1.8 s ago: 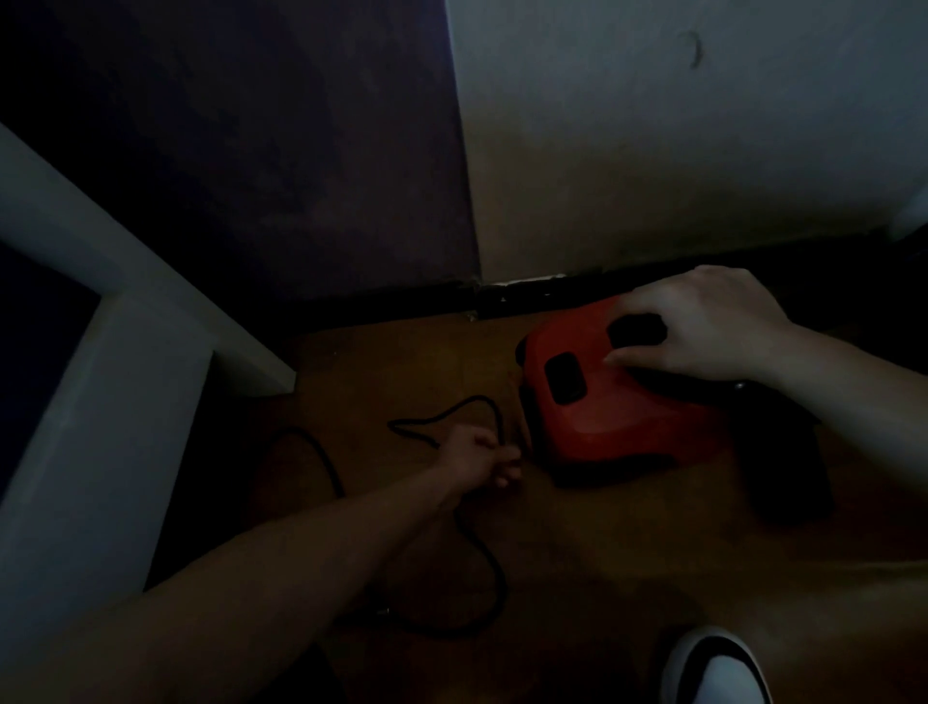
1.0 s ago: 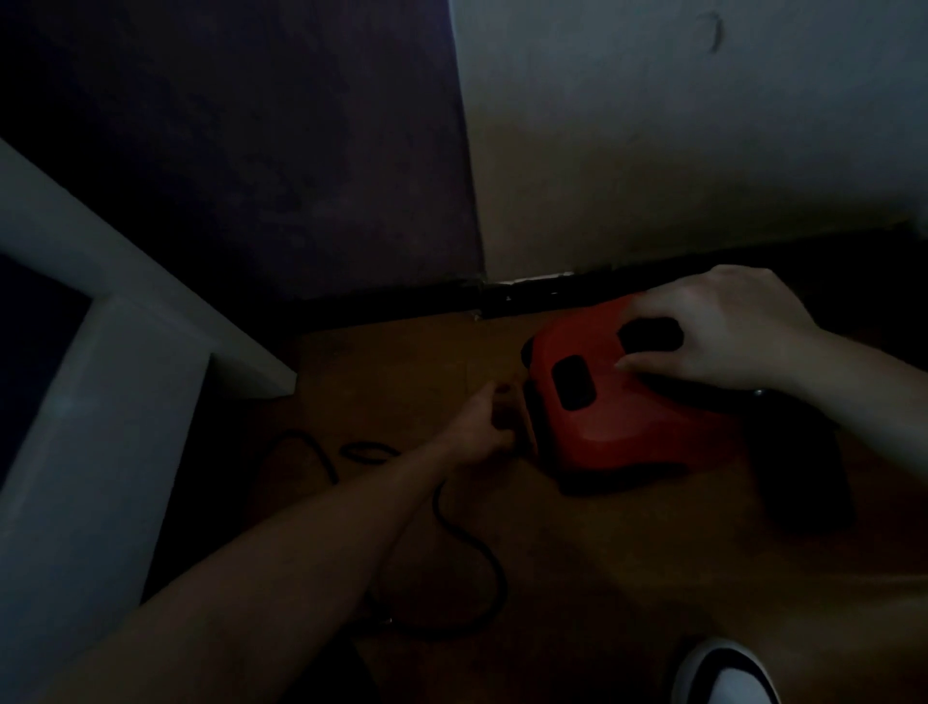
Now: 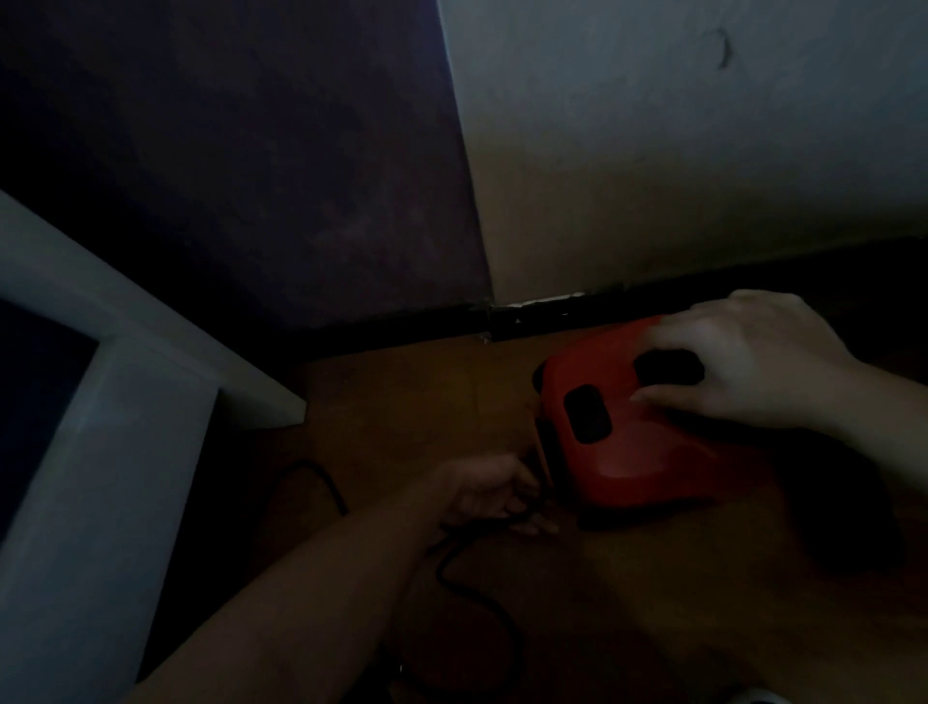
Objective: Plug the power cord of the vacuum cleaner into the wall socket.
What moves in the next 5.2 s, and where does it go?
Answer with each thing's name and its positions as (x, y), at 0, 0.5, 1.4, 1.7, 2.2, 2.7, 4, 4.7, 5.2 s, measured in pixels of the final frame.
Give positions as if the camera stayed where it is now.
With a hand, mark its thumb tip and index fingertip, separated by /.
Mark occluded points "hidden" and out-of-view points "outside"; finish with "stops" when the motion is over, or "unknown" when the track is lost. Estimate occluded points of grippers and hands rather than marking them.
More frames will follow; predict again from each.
black power cord with plug: (442, 566) (451, 561) (412, 586) (405, 599) (413, 627) (385, 599) (351, 585) (375, 570) (388, 582)
left hand: (538, 495)/(558, 508) (535, 465)/(551, 451) (554, 468)/(540, 490) (554, 480)/(546, 497) (512, 467)/(513, 478) (559, 445)/(550, 462) (439, 448)/(444, 445) (360, 509)/(363, 507) (358, 671)/(344, 659)
right hand: (624, 402)/(623, 362) (622, 402)/(626, 364) (614, 402)/(616, 356) (614, 403)/(611, 354) (617, 403)/(612, 359) (618, 402)/(614, 357) (468, 470)/(467, 436) (454, 429)/(463, 433) (448, 475)/(438, 446)

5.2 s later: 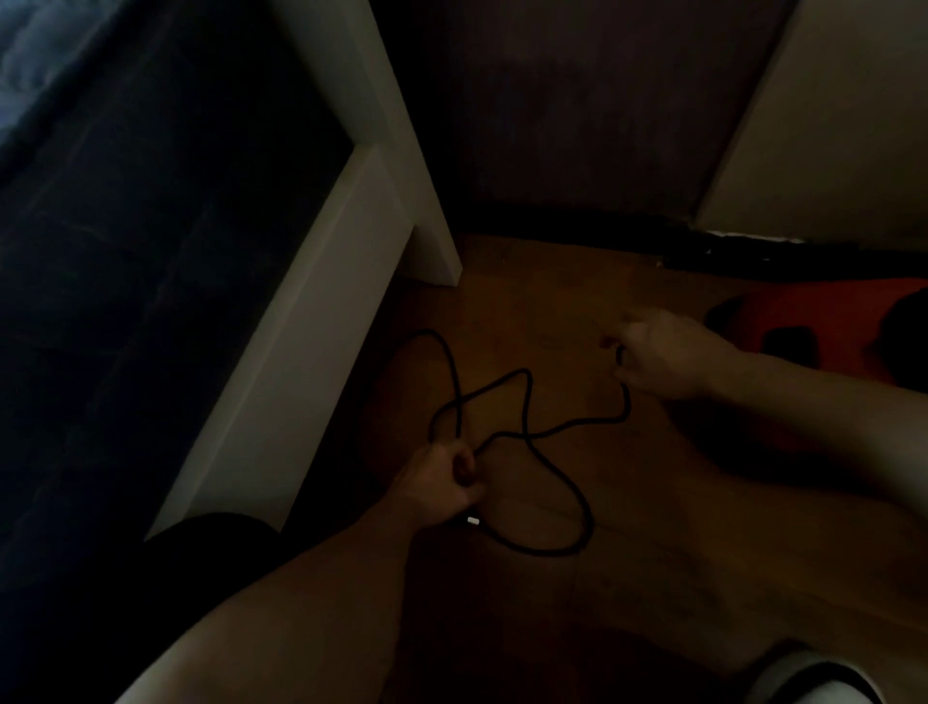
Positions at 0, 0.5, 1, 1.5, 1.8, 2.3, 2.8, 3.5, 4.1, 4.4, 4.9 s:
black power cord with plug: (522, 435) (475, 482) (453, 389) (477, 114) outside outside outside outside outside outside outside
left hand: (480, 490)/(472, 477) (452, 540)/(458, 509) (444, 378)/(446, 378) outside/(481, 4) outside unknown
right hand: (610, 367)/(601, 340) (510, 461)/(489, 439) (489, 382)/(467, 359) (544, 35)/outside outside unknown

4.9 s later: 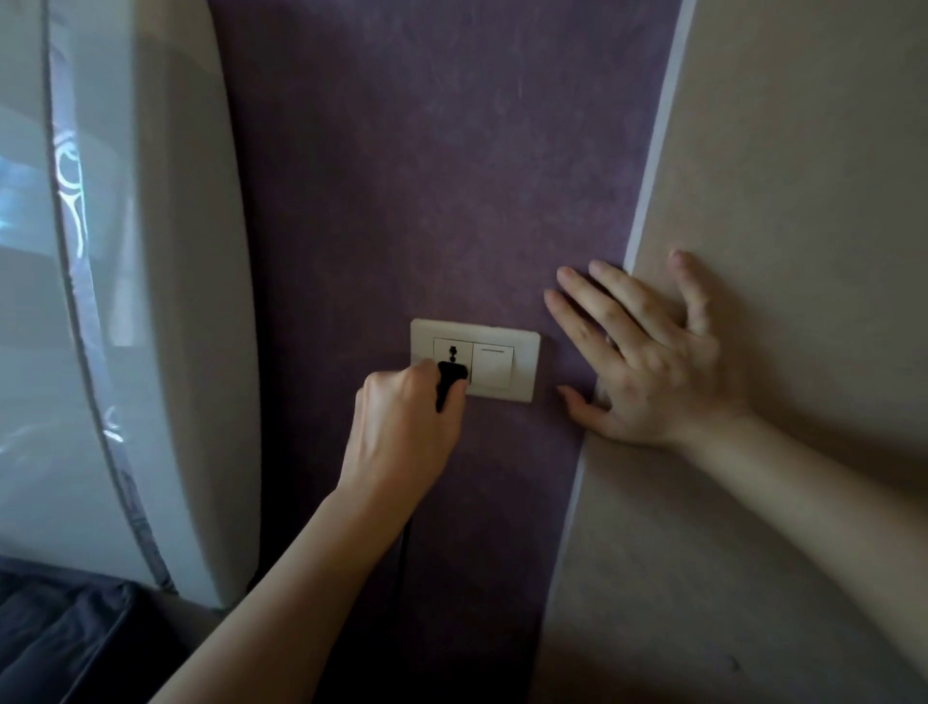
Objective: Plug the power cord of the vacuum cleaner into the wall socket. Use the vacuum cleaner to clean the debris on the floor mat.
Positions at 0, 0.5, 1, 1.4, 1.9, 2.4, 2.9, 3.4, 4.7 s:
black power cord with plug: (450, 377) (456, 369) (456, 364) outside stops
left hand: (458, 375)/(433, 409) (456, 374)/(433, 412) (473, 415)/(460, 363) (516, 432)/(512, 349) unknown
right hand: (566, 371)/(566, 280) (571, 367)/(568, 277) (582, 396)/(565, 321) (607, 423)/(566, 339) unknown

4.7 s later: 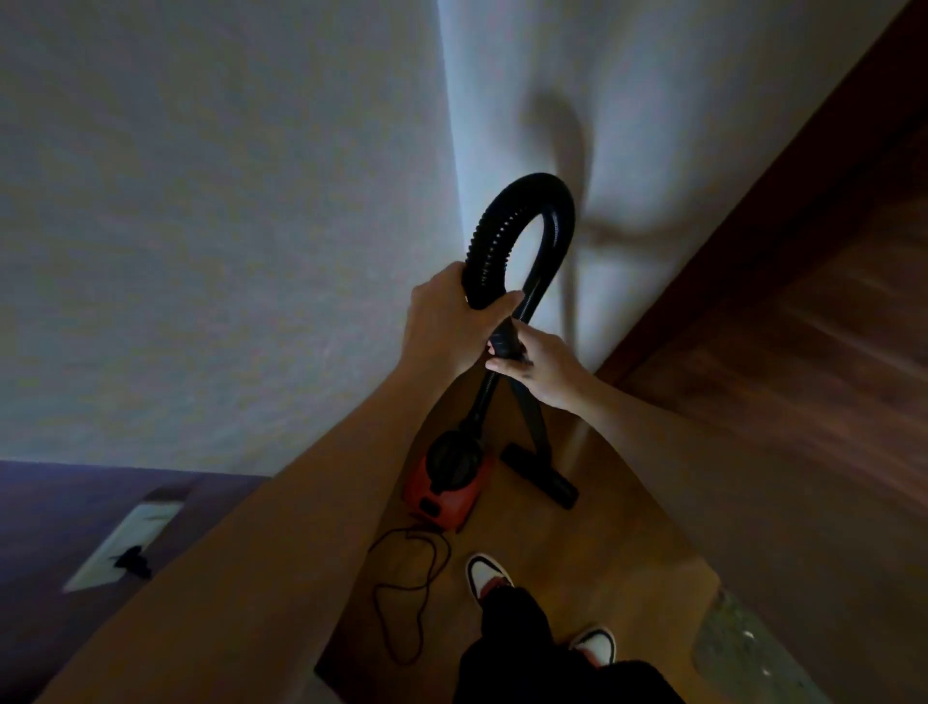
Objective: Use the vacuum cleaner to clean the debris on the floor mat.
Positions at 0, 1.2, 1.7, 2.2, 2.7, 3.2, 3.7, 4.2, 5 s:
black vacuum wand with hose and floor nozzle: (525, 399) (877, 675) outside outside (630, 664) (583, 603) (619, 644) (618, 648) (583, 636)
left hand: (516, 292)/(485, 292) (720, 585)/(702, 547) outside/(668, 688) outside (509, 700)/(511, 681) (477, 656)/(480, 642) (523, 678)/(535, 679) (527, 660)/(526, 667) (434, 554)/(430, 517)
right hand: (486, 365)/(488, 343) (724, 595)/(716, 573) (807, 698)/(848, 700) outside (561, 647)/(582, 653) (516, 602)/(542, 610) (560, 631)/(576, 638) (559, 635)/(573, 639) (526, 623)/(547, 625)

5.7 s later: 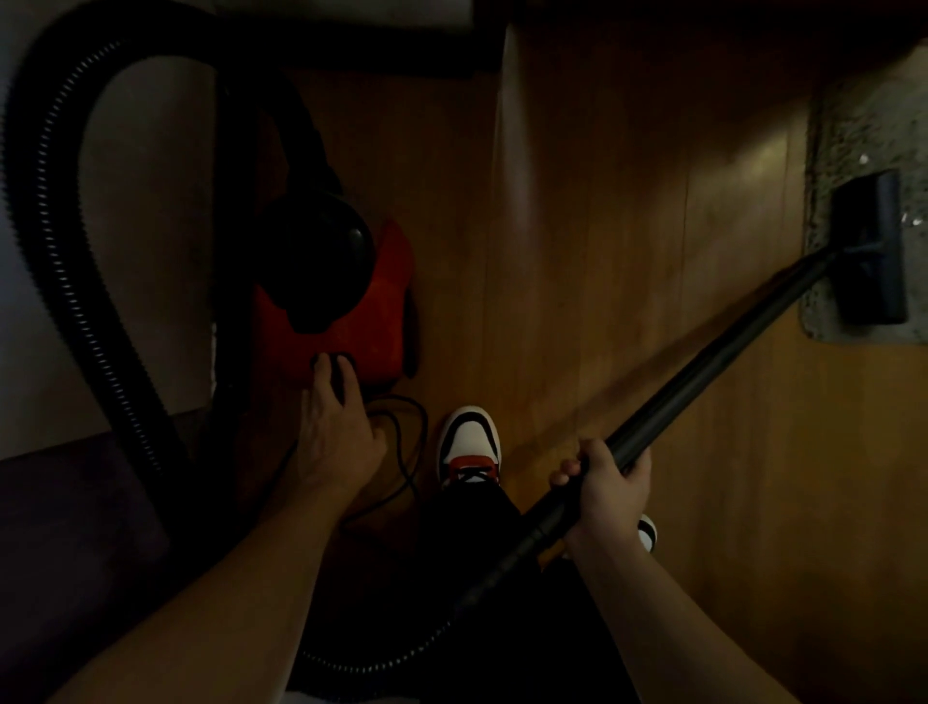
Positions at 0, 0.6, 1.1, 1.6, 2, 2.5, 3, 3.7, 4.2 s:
black vacuum wand with hose and floor nozzle: (682, 389) (721, 384) (866, 338) outside outside outside (924, 326) (846, 363) outside
left hand: (380, 421)/(336, 357) (417, 426)/(361, 364) (723, 477)/(705, 479) (804, 461)/(780, 466) (899, 452)/(844, 463) outside/(900, 437) (794, 457)/(742, 435) (731, 519)/(700, 474) (845, 493)/(823, 471)
right hand: (582, 443)/(609, 425) (606, 448)/(630, 429) (705, 406)/(727, 398) (791, 357)/(832, 355) (844, 363)/(882, 356) (908, 349)/outside (770, 371)/(818, 365) (706, 409)/(750, 396) (804, 391)/(845, 377)

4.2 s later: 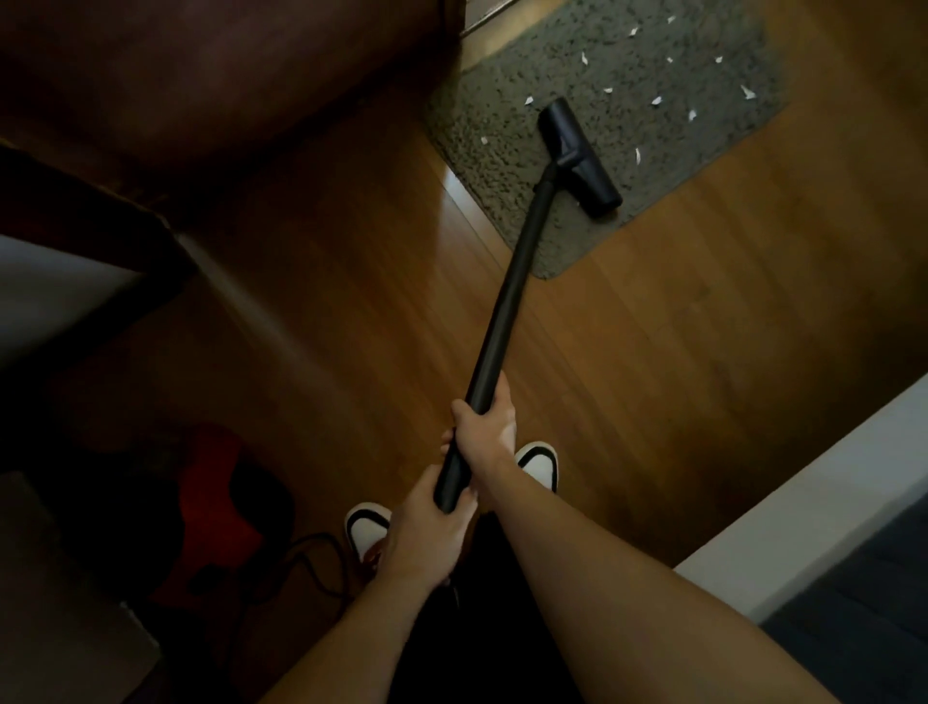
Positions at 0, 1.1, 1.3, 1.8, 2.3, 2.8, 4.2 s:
black vacuum wand with hose and floor nozzle: (502, 327) (412, 360) (385, 376) (439, 338) (536, 272) (498, 285) (417, 265)
left hand: (475, 484)/(470, 469) (336, 543)/(335, 508) (298, 555)/(299, 534) (371, 485)/(364, 465) (484, 406)/(472, 402) (430, 436)/(421, 438) (392, 421)/(387, 407)
right hand: (457, 406)/(491, 365) (345, 456)/(393, 413) (316, 465)/(371, 424) (382, 410)/(411, 383) (481, 342)/(504, 319) (432, 365)/(471, 340) (382, 356)/(413, 317)

